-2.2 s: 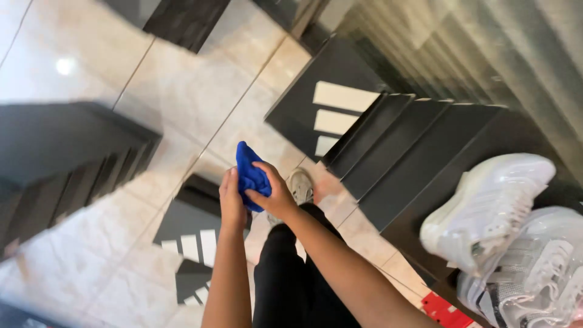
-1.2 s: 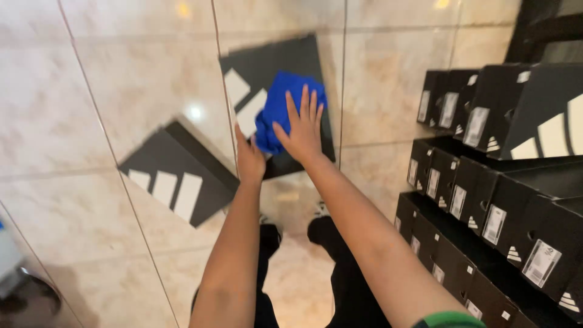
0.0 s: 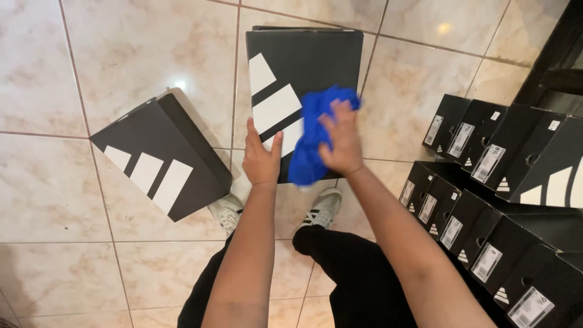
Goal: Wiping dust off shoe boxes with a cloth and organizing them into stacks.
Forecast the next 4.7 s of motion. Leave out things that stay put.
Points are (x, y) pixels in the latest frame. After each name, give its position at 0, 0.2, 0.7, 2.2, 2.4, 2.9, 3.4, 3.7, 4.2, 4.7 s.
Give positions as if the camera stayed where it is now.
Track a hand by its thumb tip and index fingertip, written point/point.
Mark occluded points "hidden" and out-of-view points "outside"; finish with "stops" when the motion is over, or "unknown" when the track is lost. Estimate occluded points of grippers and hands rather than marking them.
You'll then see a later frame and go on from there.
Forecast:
blue cloth: (319, 132) (337, 56) (326, 174) (245, 124) (251, 133) (391, 123) (436, 124) (385, 167) (392, 103) (265, 155)
large black shoe box with white stripes: (303, 102) (302, 104) (293, 104) (308, 111) (307, 123) (341, 115) (349, 110) (354, 112) (353, 108) (306, 97)
left hand: (282, 131)/(251, 117) (283, 129)/(251, 116) (279, 129)/(247, 116) (239, 110)/(237, 102) (243, 121)/(252, 113) (394, 127)/(374, 97) (443, 147)/(451, 122) (385, 191)/(400, 172) (383, 112)/(388, 77) (268, 129)/(242, 116)
right hand: (319, 139)/(318, 112) (361, 57)/(369, 33) (297, 161)/(290, 159) (318, 146)/(360, 113) (335, 148)/(356, 123) (389, 212)/(410, 168) (427, 201)/(439, 153) (431, 208)/(443, 156) (390, 214)/(407, 162) (325, 133)/(345, 107)

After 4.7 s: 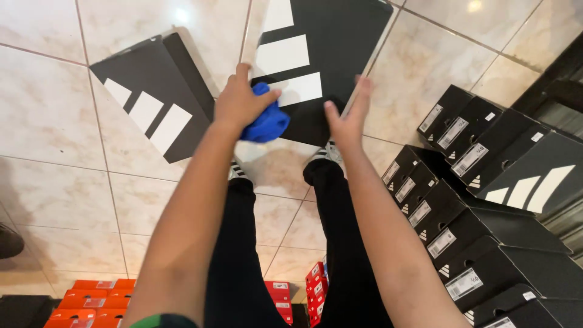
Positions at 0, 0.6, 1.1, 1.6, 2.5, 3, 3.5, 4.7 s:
blue cloth: (266, 118) (258, 134) (343, 324) outside outside outside outside (541, 169)
large black shoe box with white stripes: (314, 66) (330, 88) (414, 196) outside outside outside outside (549, 175)
left hand: (273, 94)/(249, 75) (291, 111)/(282, 92) (416, 301)/(369, 246) outside unknown
right hand: (326, 106)/(350, 84) (332, 138)/(345, 126) (474, 284)/(494, 225) outside outside outside outside (562, 228)/(534, 221)

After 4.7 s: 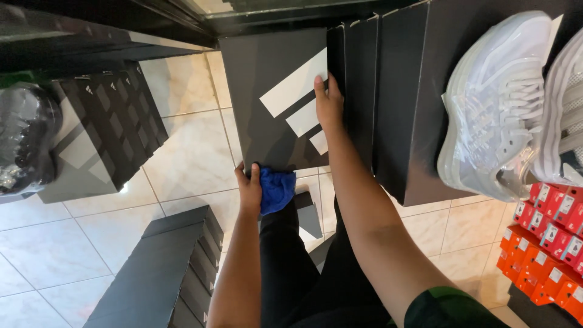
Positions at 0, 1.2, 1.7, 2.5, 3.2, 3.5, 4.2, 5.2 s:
blue cloth: (276, 190) (330, 255) (336, 281) (250, 230) (256, 236) (258, 246) (310, 178) (301, 232)
large black shoe box with white stripes: (276, 100) (281, 80) (281, 80) (281, 80) (281, 80) (281, 80) (281, 80) hidden
black shoe box with white stripes: (281, 237) (281, 237) (281, 237) (284, 232) (290, 230) (286, 234) (283, 219) (286, 234)
left hand: (254, 166)/(245, 163) (320, 257)/(317, 251) (328, 284)/(325, 274) (299, 226)/(297, 237) (301, 228)/(298, 236) (303, 228)/(301, 237) (299, 228)/(297, 235) (306, 229)/(298, 238)
right hand: (316, 78)/(324, 73) (339, 268)/(322, 255) (339, 289)/(328, 287) (259, 229)/(249, 231) (267, 236)/(256, 238) (259, 247)/(252, 241) (299, 182)/(301, 179) (291, 230)/(276, 229)

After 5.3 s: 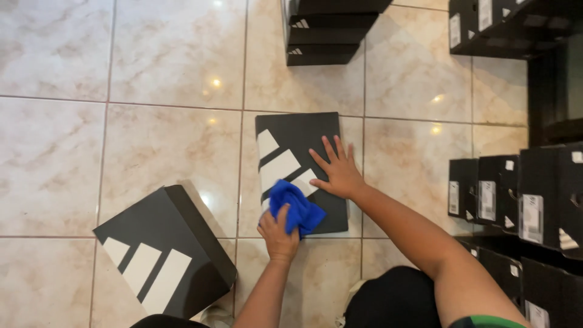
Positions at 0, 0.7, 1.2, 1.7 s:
blue cloth: (295, 207) (280, 243) (276, 247) (245, 137)
left hand: (294, 222)/(287, 203) (292, 252)/(297, 245) (268, 243)/(257, 241) (259, 151)/(254, 145)

